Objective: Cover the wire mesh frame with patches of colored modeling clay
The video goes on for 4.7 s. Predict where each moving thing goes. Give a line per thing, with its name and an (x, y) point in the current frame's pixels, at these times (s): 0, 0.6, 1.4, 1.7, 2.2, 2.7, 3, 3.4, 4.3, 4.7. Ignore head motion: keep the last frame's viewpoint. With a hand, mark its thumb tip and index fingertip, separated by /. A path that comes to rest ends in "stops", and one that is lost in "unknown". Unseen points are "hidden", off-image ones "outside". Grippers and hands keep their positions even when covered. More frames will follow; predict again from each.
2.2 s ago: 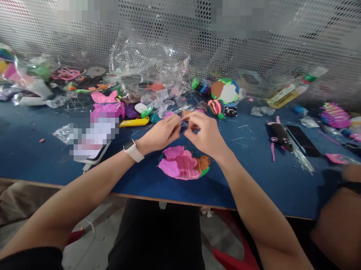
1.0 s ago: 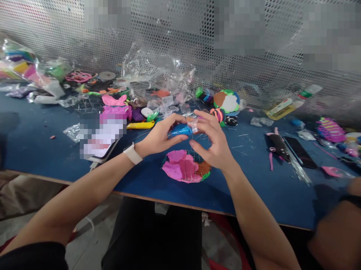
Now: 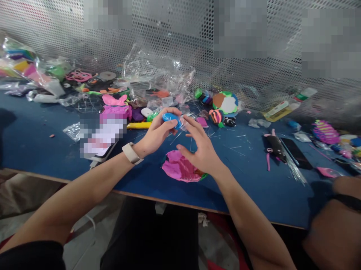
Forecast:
small clear packet of blue clay: (173, 120) (175, 123) (171, 125) (171, 132) (172, 138) (171, 124) (174, 124) (178, 127) (168, 129) (167, 129)
piece of blue modeling clay: hidden hidden hidden hidden hidden (199, 130) (196, 134) (202, 136) (227, 133) hidden
left hand: (176, 120)/(178, 114) (180, 125)/(181, 116) (181, 122)/(186, 118) (176, 116)/(185, 120) (181, 120)/(184, 127) (174, 110)/(176, 118) (179, 115)/(179, 118) (181, 119)/(181, 121) (169, 129)/(171, 130) (173, 129)/(175, 130)
right hand: (178, 146)/(178, 120) (179, 144)/(178, 119) (178, 147)/(176, 120) (175, 151)/(172, 127) (172, 148)/(177, 147) (197, 130)/(201, 133) (192, 130)/(191, 123) (190, 132)/(189, 129) (238, 110)/(215, 121) (214, 116)/(207, 113)

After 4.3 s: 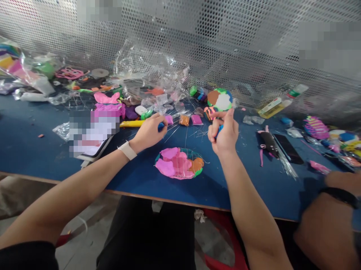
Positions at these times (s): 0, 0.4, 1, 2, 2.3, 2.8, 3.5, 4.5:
wire mesh frame with pink, brown and green clay patches: (179, 163) (179, 163) (179, 163) (180, 163) (181, 158) (183, 154) (178, 136) (170, 126)
piece of blue modeling clay: (220, 129) hidden hidden (200, 142) (206, 137) (218, 130) (236, 117) (180, 141)
left hand: (163, 127)/(165, 128) (167, 126)/(169, 127) (179, 143)/(176, 147) (185, 140)/(175, 149) (184, 130)/(183, 146) (182, 128)/(183, 143) (174, 114)/(185, 129) (164, 109)/(171, 119)
right hand: (230, 106)/(208, 117) (206, 112)/(200, 109) (185, 152)/(184, 152) (186, 147)/(187, 150) (185, 143)/(185, 142) (187, 137)/(186, 137) (223, 114)/(230, 100) (160, 145)/(175, 143)

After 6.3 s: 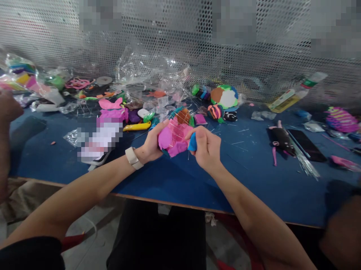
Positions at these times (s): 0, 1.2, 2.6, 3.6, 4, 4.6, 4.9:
wire mesh frame with pink, brown and green clay patches: (176, 132) (184, 163) (179, 162) stops
piece of blue modeling clay: (193, 143) (205, 125) (183, 126) (178, 127) (177, 128) (181, 134) (180, 133)
left hand: (168, 115)/(175, 129) (186, 145)/(171, 153) (184, 131)/(178, 136) (186, 135)/(179, 139) (182, 132)/(175, 137) (186, 140)/(179, 143) (187, 141)/(178, 144)
right hand: (198, 128)/(185, 143) (196, 121)/(195, 119) (183, 129)/(184, 128) (180, 133)/(180, 131) (179, 135)/(179, 125) (184, 129)/(183, 134) (183, 129)/(185, 137)

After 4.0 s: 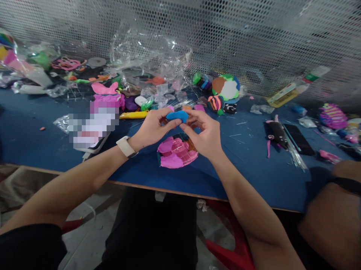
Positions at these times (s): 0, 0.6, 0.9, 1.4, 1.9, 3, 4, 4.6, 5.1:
piece of blue modeling clay: (177, 116) (181, 123) (180, 122) (179, 119) (177, 123) (181, 127) (187, 126) (185, 126) (181, 122)
left hand: (182, 120)/(174, 126) (186, 130)/(178, 132) (187, 130)/(178, 133) (186, 123)/(176, 132) (187, 123)/(172, 135) (183, 117)/(183, 121) (181, 124)/(188, 119) (185, 120)/(184, 122) (184, 116)/(181, 119)
right hand: (179, 124)/(179, 114) (186, 117)/(183, 123) (185, 117)/(185, 127) (181, 123)/(179, 112) (174, 133)/(175, 116) (186, 119)/(179, 120) (185, 117)/(185, 121) (181, 122)/(183, 118) (179, 124)/(183, 118)

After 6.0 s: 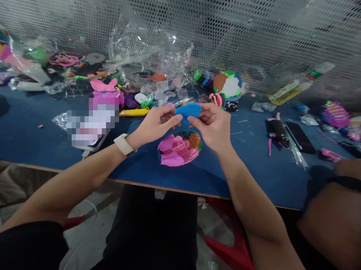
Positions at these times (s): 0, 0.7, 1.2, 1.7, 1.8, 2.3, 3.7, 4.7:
wire mesh frame with pink, brown and green clay patches: (179, 148) (180, 150) (183, 154) (185, 153) (186, 153) (178, 124) (176, 119) (167, 108)
piece of blue modeling clay: (188, 112) (204, 135) (200, 140) (207, 131) (210, 123) (188, 124) (178, 129) (175, 115)
left hand: (185, 118)/(179, 124) (184, 141)/(181, 141) (188, 149)/(188, 143) unknown
right hand: (186, 117)/(190, 108) (201, 134)/(196, 131) (198, 141)/(195, 141) (205, 129)/(201, 131) (208, 120)/(202, 120) (186, 123)/(187, 117) (168, 140)/(173, 117) (174, 132)/(167, 128)

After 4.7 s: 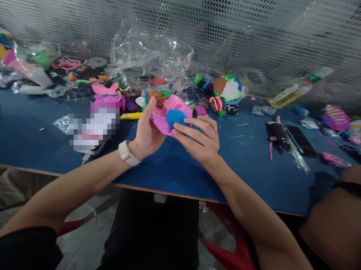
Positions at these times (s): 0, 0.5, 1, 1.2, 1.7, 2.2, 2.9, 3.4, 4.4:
wire mesh frame with pink, brown and green clay patches: (169, 113) (163, 106) (164, 106) (166, 105) (176, 101) (178, 104) (173, 106) (173, 111) (173, 114)
piece of blue modeling clay: (176, 119) (175, 121) (175, 124) (178, 123) (186, 118) (185, 118) (182, 121) (181, 123) (181, 127)
left hand: (157, 95)/(171, 101) (161, 92)/(167, 99) (164, 97)/(170, 104) (167, 101)/(170, 99) (174, 116)/(168, 106) (180, 116)/(178, 109) (188, 115)/(180, 117) (185, 116)/(178, 120) (184, 119)/(180, 121)
right hand: (174, 135)/(167, 132) (172, 129)/(168, 121) (176, 126)/(170, 127) (182, 122)/(173, 117) (195, 113)/(188, 101) (189, 117)/(190, 99) (186, 118)/(185, 101) (188, 117)/(184, 103) (183, 120)/(183, 108)

